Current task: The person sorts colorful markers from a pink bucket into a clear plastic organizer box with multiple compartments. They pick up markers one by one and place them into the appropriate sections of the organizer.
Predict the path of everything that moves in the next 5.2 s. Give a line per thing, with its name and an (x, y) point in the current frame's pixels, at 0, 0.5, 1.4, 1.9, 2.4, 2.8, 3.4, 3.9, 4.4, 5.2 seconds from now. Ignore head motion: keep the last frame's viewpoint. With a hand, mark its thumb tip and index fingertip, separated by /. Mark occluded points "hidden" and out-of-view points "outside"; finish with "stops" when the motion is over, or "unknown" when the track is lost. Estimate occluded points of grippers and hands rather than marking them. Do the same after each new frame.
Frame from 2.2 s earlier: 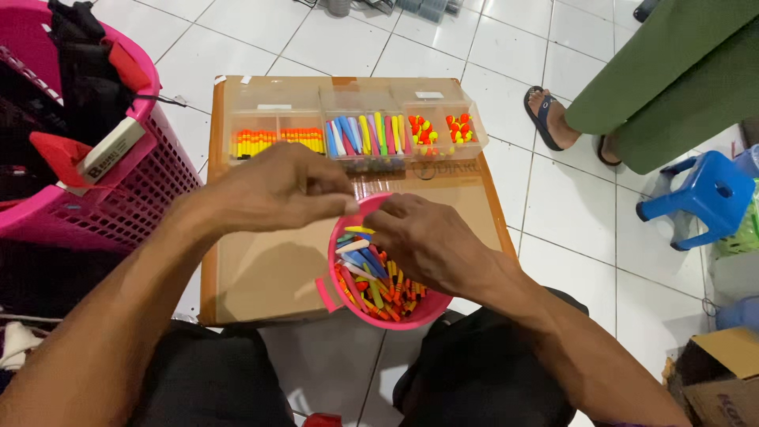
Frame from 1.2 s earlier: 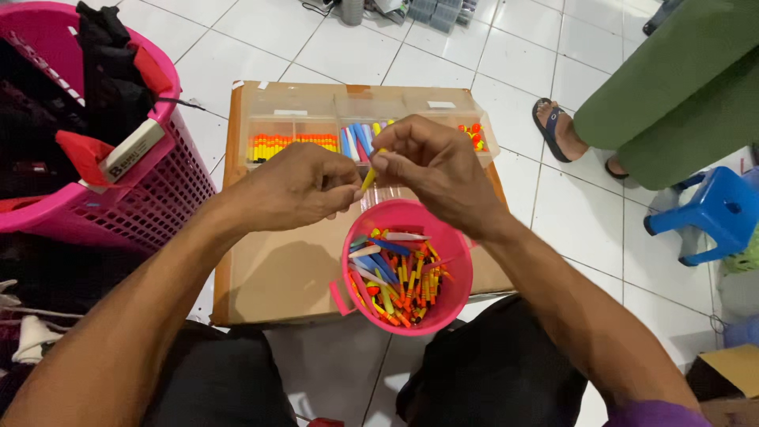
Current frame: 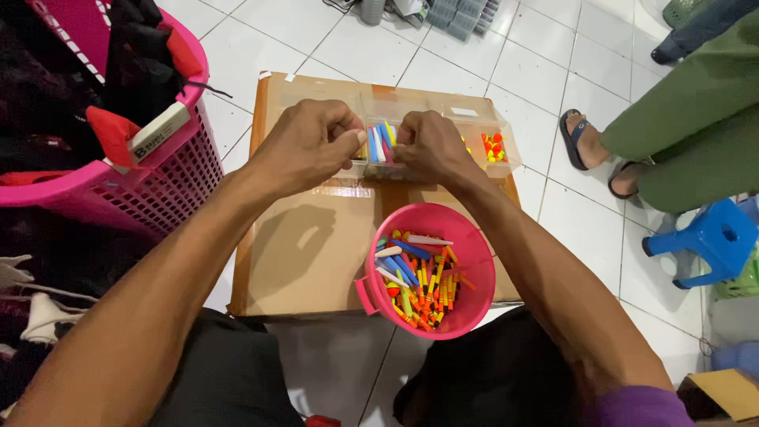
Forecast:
light blue tapered marker: (404, 269) (404, 269) (404, 269) (404, 269) (404, 269) (405, 267) (406, 262) (406, 258) (428, 204) (453, 179)
left hand: (357, 141)/(362, 140) (358, 137)/(360, 140) (356, 142)/(361, 147) (355, 140)/(357, 147) (358, 152)/(360, 157) (355, 157)/(355, 163) (357, 161)/(357, 166) (362, 164)/(363, 168) (421, 226)/(432, 214) (397, 184)/(411, 174)
right hand: (392, 157)/(401, 150) (390, 151)/(395, 153) (396, 147)/(389, 140) (412, 148)/(411, 144) (416, 253)/(402, 257) (403, 260)/(399, 258) (399, 274)/(401, 264) (417, 275)/(411, 272) (425, 215)/(415, 212) (461, 169)/(457, 149)

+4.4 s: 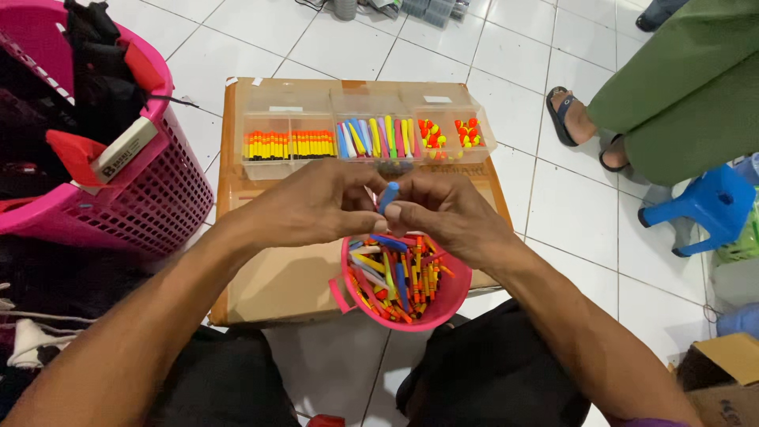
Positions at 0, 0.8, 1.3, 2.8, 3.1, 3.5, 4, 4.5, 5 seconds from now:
light blue tapered marker: (388, 197) (411, 168) (398, 132) (376, 134) (382, 121) (383, 125) (378, 129) (378, 129) (373, 119)
left hand: (380, 219)/(394, 206) (354, 179)/(369, 167) (321, 153)/(327, 154) (320, 159)/(326, 164) (320, 159)/(324, 166) stops
right hand: (386, 208)/(379, 206) (418, 158)/(413, 138) (402, 145)/(408, 126) (379, 142)/(389, 132) (397, 119)/(396, 113) (396, 112)/(388, 108) (391, 112)/(383, 108) (387, 111)/(379, 109) (388, 121)/(385, 118)

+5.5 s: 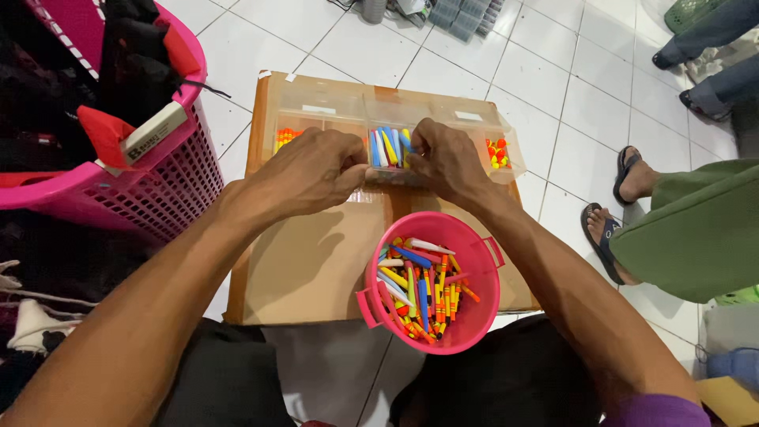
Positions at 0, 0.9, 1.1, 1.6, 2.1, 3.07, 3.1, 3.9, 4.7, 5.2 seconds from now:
light blue tapered marker: (406, 142) (401, 145) (400, 145) (400, 141) (420, 124) (401, 135) (401, 135) (400, 138) (406, 133) (399, 142)
right hand: (410, 157)/(418, 149) (413, 159)/(407, 152) (408, 163)/(405, 151) (407, 156)/(405, 150) (444, 116)/(433, 114) (408, 117)/(398, 133) (409, 117)/(398, 133) (407, 116)/(403, 130) (420, 145)/(420, 138) (406, 160)/(405, 158)

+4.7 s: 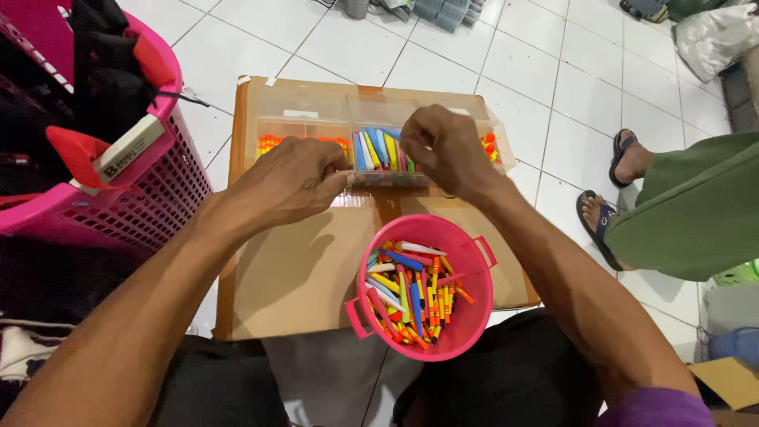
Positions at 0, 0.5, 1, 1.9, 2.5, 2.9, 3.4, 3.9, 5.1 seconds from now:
blue tapered marker: (416, 306) (416, 306) (416, 306) (416, 306) (416, 306) (419, 304) (424, 300) (428, 297) (421, 147)
right hand: (406, 145)/(404, 138) (392, 161)/(391, 159) (384, 172)/(379, 159) (449, 153)/(428, 149) (452, 202)/(429, 204) (420, 304)/(409, 294) (414, 306)/(405, 297) (447, 277)/(441, 281) (425, 165)/(430, 156)

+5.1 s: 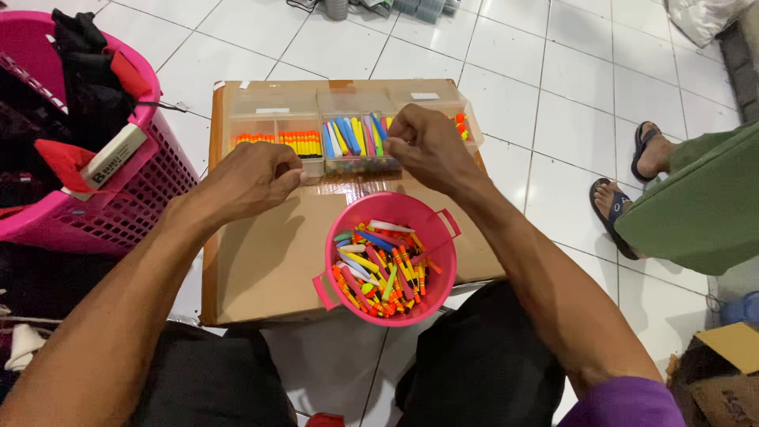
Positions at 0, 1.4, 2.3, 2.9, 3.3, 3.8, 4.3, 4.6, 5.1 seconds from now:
blue tapered marker: (379, 128) (355, 135) stops
cream white tapered marker: (352, 248) (352, 248) (352, 248) (352, 248) hidden hidden hidden (367, 243) (437, 137)
left hand: (299, 172)/(302, 178) (299, 173)/(298, 183) (294, 164)/(294, 169) (281, 153)/(282, 159) (280, 155)/(281, 161) (279, 156)/(279, 163) (286, 159)/(290, 162) (287, 162)/(289, 166) (289, 160)/(289, 169)
right hand: (387, 145)/(392, 137) (367, 144)/(365, 147) (399, 208)/(389, 213) (377, 245)/(366, 238) (337, 257)/(348, 241) (352, 253)/(347, 246) (360, 259)/(340, 240) (377, 246)/(357, 239) (458, 139)/(447, 126)

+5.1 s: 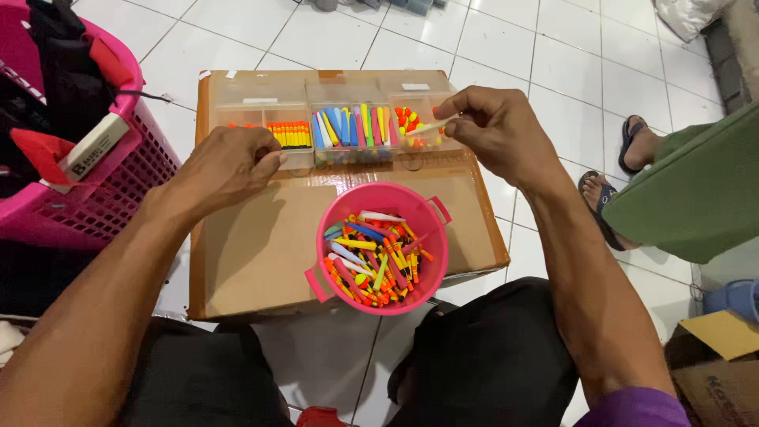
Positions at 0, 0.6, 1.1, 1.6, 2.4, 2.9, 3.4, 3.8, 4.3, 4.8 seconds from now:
cream white tapered marker: (428, 127) (412, 123) (386, 127) (377, 122) (369, 124) (370, 121) (372, 128) stops
left hand: (278, 150)/(278, 160) (277, 153)/(276, 160) (276, 155)/(275, 161) (273, 155)/(271, 165) (272, 154)/(273, 164) (272, 155)/(273, 162) (268, 151)/(254, 168) (274, 149)/(276, 158) stops
right hand: (449, 128)/(438, 115) (424, 134)/(432, 128) (390, 144)/(403, 140) (374, 140)/(391, 136) (378, 137)/(383, 136) (377, 135)/(382, 137) (401, 110)/(416, 122) (361, 271)/(363, 268) (357, 264)/(349, 245) (355, 266)/(348, 247)

